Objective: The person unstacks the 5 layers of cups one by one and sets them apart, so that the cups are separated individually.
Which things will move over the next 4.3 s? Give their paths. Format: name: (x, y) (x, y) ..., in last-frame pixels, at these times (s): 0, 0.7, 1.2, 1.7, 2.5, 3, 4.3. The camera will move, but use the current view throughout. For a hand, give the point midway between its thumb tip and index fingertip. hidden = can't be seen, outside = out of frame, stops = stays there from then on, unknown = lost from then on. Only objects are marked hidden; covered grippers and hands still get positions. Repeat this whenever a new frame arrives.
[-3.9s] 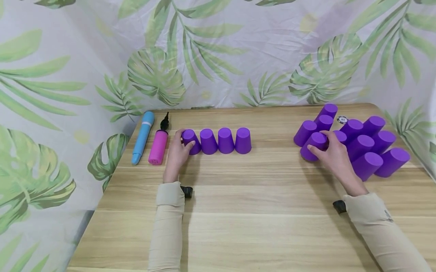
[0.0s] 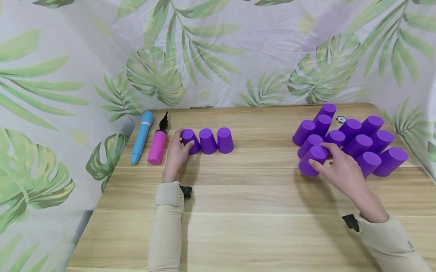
purple plastic cup: (313, 161) (326, 162) (334, 163) (336, 162) (342, 158) stops
purple plastic cup: (225, 140) (225, 140) (225, 140) (225, 140) (225, 140) (225, 140) (256, 150)
right hand: (305, 152) (320, 155) (328, 155) (333, 155) (295, 140) (227, 129) (246, 142)

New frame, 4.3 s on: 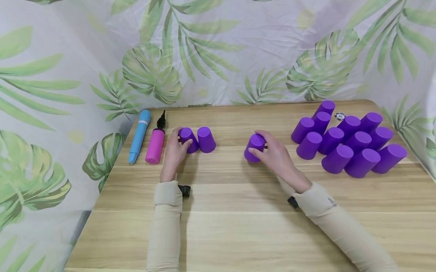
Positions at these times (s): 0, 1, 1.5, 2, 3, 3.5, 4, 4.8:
purple plastic cup: (255, 148) (311, 164) (313, 163) stops
purple plastic cup: (206, 140) (206, 140) (206, 140) (206, 140) (206, 140) (206, 140) (204, 142) (250, 140)
right hand: (244, 140) (301, 155) (304, 154) (306, 154) (260, 139) (198, 134) (193, 136) (239, 133)

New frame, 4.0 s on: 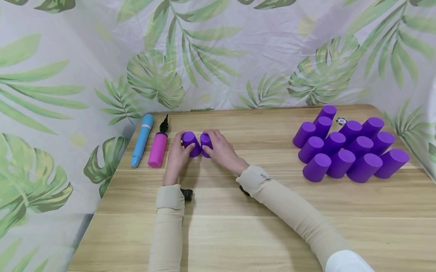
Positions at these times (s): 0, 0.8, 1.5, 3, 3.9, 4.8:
purple plastic cup: (206, 145) (252, 143) (281, 142) (283, 140) stops
purple plastic cup: (191, 144) (191, 144) (191, 144) (199, 145) (263, 157) (290, 163)
left hand: (182, 137) (182, 137) (182, 137) (190, 138) (256, 150) (284, 155)
right hand: (196, 139) (241, 137) (271, 135) (275, 134) stops

